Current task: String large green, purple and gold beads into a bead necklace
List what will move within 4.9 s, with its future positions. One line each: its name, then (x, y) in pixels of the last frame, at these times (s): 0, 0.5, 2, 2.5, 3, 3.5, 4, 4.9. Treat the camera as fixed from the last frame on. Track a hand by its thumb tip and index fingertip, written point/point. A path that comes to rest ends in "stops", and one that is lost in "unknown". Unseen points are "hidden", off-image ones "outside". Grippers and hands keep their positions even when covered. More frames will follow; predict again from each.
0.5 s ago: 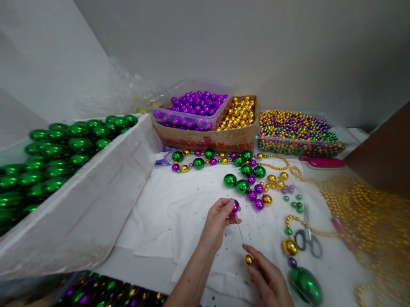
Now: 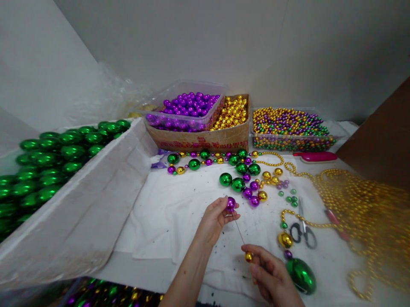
long beading needle: (240, 232) (249, 228) (262, 216) (254, 227) (245, 218) (242, 215) (220, 187) (229, 183)
partly strung bead necklace: (300, 275) (300, 275) (283, 257) hidden hidden hidden hidden (268, 245)
large purple bead: (230, 204) (217, 201) (231, 208) (230, 208) (232, 209) (235, 211) (241, 212) (256, 238)
small gold bead: (249, 257) (263, 258) (303, 237) (287, 255) (254, 225) (249, 219) hidden hidden
left hand: (228, 197)/(232, 202) (212, 193)/(220, 201) (225, 197)/(233, 206) (223, 199)/(233, 208) (225, 199)/(234, 208) (226, 200)/(235, 205) (236, 203)/(241, 201) (257, 225)/(257, 207)
right hand: (249, 264)/(240, 251) (262, 265)/(256, 252) (290, 233)/(285, 226) (279, 255)/(272, 246) (256, 230)/(247, 223) (248, 222)/(242, 218) (242, 217)/(235, 206) (263, 212)/(259, 217)

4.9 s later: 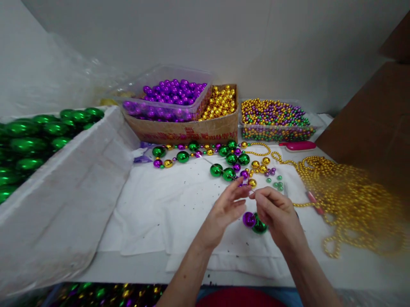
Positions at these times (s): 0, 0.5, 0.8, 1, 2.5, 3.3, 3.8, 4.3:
long beading needle: (221, 171) (267, 184) (291, 191) (291, 189) (272, 203) (266, 204) (251, 183) (251, 178)
small green bead: hidden hidden hidden hidden (249, 179) (244, 180) (263, 202) (265, 222)
left hand: (249, 208)/(249, 192) (253, 210)/(255, 216) (245, 219)/(249, 212) (242, 191)/(246, 189) (251, 177)/(254, 173) (247, 179)/(246, 176) (262, 191)/(262, 194) (264, 187)/(266, 189)
right hand: (255, 196)/(251, 201) (338, 188)/(328, 185) (303, 205)/(295, 202) (305, 207)/(296, 206) (293, 222)/(279, 217) (289, 224)/(276, 221) (271, 209)/(268, 200) (280, 199)/(273, 201)

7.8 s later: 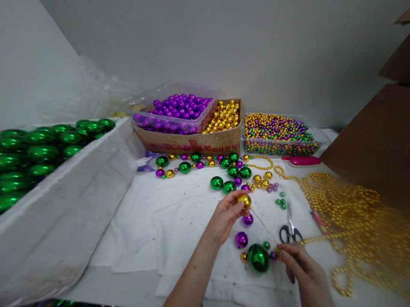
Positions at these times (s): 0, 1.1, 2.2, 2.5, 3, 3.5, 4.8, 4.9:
long beading needle: (266, 228) (266, 203) (272, 216) (268, 219) (268, 221) (262, 209) (264, 220) (269, 223)
large gold bead: (244, 202) (271, 232) (271, 241) stops
small purple bead: hidden hidden (255, 195) (250, 196) (249, 199) hidden (279, 254) (279, 254)
large green bead: (229, 188) (229, 188) (229, 188) (229, 188) (229, 188) (229, 188) (230, 195) (231, 196)
left hand: (244, 203)/(247, 193) (265, 206)/(273, 208) (254, 196)/(257, 190) (249, 195)/(253, 190) (248, 197)/(250, 195) (266, 206)/(269, 210) (227, 191)/(232, 193) (231, 196)/(231, 191)
right hand: (282, 254)/(279, 250) (282, 220)/(275, 225) (289, 239)/(278, 232) (289, 245)/(278, 237) (289, 248)/(278, 240) (269, 226)/(267, 214) (285, 242)/(273, 239) (287, 242)/(275, 237)

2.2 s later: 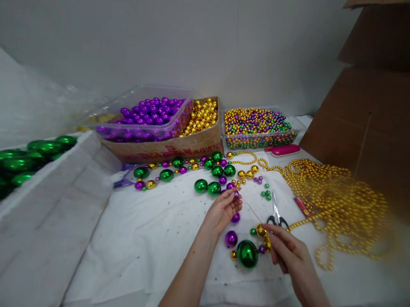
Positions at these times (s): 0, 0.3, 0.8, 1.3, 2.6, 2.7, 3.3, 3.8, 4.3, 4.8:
long beading needle: (254, 212) (250, 216) (250, 218) (241, 208) (246, 219) (251, 220) (254, 218) (233, 235) (238, 232) (241, 226)
small purple bead: (236, 194) (230, 196) (229, 199) hidden (260, 250) (260, 250) (260, 250) hidden hidden hidden
large green bead: (214, 188) (214, 188) (214, 188) (214, 188) (213, 198) (215, 199) (213, 201) (210, 199) (211, 199) (224, 205)
left hand: (236, 195)/(239, 189) (230, 196)/(234, 190) (229, 198)/(231, 196) (244, 205)/(248, 208) (208, 196)/(213, 196) (211, 200)/(212, 194) (208, 202)/(211, 193) (204, 199)/(205, 197) (207, 202)/(206, 195) (223, 211)/(213, 191)
right hand: (270, 233)/(262, 227) (269, 239)/(262, 232) (269, 243)/(262, 235) (250, 224)/(248, 211) (266, 237)/(257, 235) (267, 237)/(258, 233) (268, 239)/(261, 238) (254, 258)/(247, 255) (254, 255)/(249, 250) (256, 247)/(251, 240)

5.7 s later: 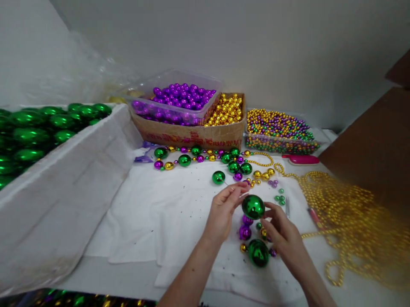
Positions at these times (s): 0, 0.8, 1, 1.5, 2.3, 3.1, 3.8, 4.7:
long beading needle: (236, 193) (256, 175) (317, 121) hidden hidden hidden (287, 203) (255, 229)
partly strung bead necklace: (258, 252) (258, 252) (260, 250) (250, 204) (263, 243) (263, 253) stops
large green bead: (253, 206) (284, 214) (280, 221) (236, 234) (229, 242) (237, 231) (244, 237) (244, 237)
small gold bead: hidden hidden hidden hidden hidden (261, 181) (262, 181) (235, 193)
left hand: (242, 192)/(249, 193) (264, 185)/(260, 164) (279, 224)/(282, 215) (239, 223)/(237, 228) (222, 225)/(226, 228) (240, 218)/(238, 224) (260, 185)/(263, 182) (236, 194)/(236, 188)
right hand: (264, 220)/(263, 208) (268, 191)/(264, 196) (295, 176)/(287, 180) unknown

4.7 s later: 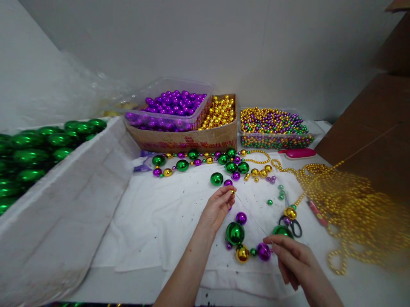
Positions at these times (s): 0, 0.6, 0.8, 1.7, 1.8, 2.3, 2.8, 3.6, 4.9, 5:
long beading needle: (253, 225) (255, 223) (254, 212) (309, 162) (310, 166) (286, 178) (264, 227) (262, 230) (256, 226) (257, 227)
small gold bead: (232, 193) (232, 192) (248, 204) (253, 237) (253, 235) (251, 227) stops
large purple bead: (241, 218) (241, 218) (241, 218) (241, 218) (244, 216) (244, 207) (237, 195) (230, 197) (237, 203) (237, 205)
left hand: (232, 194)/(232, 188) (233, 194)/(231, 185) (245, 198)/(243, 197) (247, 211)/(249, 206) (248, 217)/(249, 211) (248, 210)/(248, 201) (235, 196)/(237, 189) (226, 194)/(229, 191) (233, 202)/(235, 189) (235, 204)/(236, 190)
right hand: (271, 242)/(263, 244) (271, 243)/(263, 245) (262, 224)/(257, 225) (311, 211)/(307, 216) (323, 213)/(319, 218) (301, 214)/(298, 217) (277, 245)/(271, 247) (276, 248)/(269, 247) stops

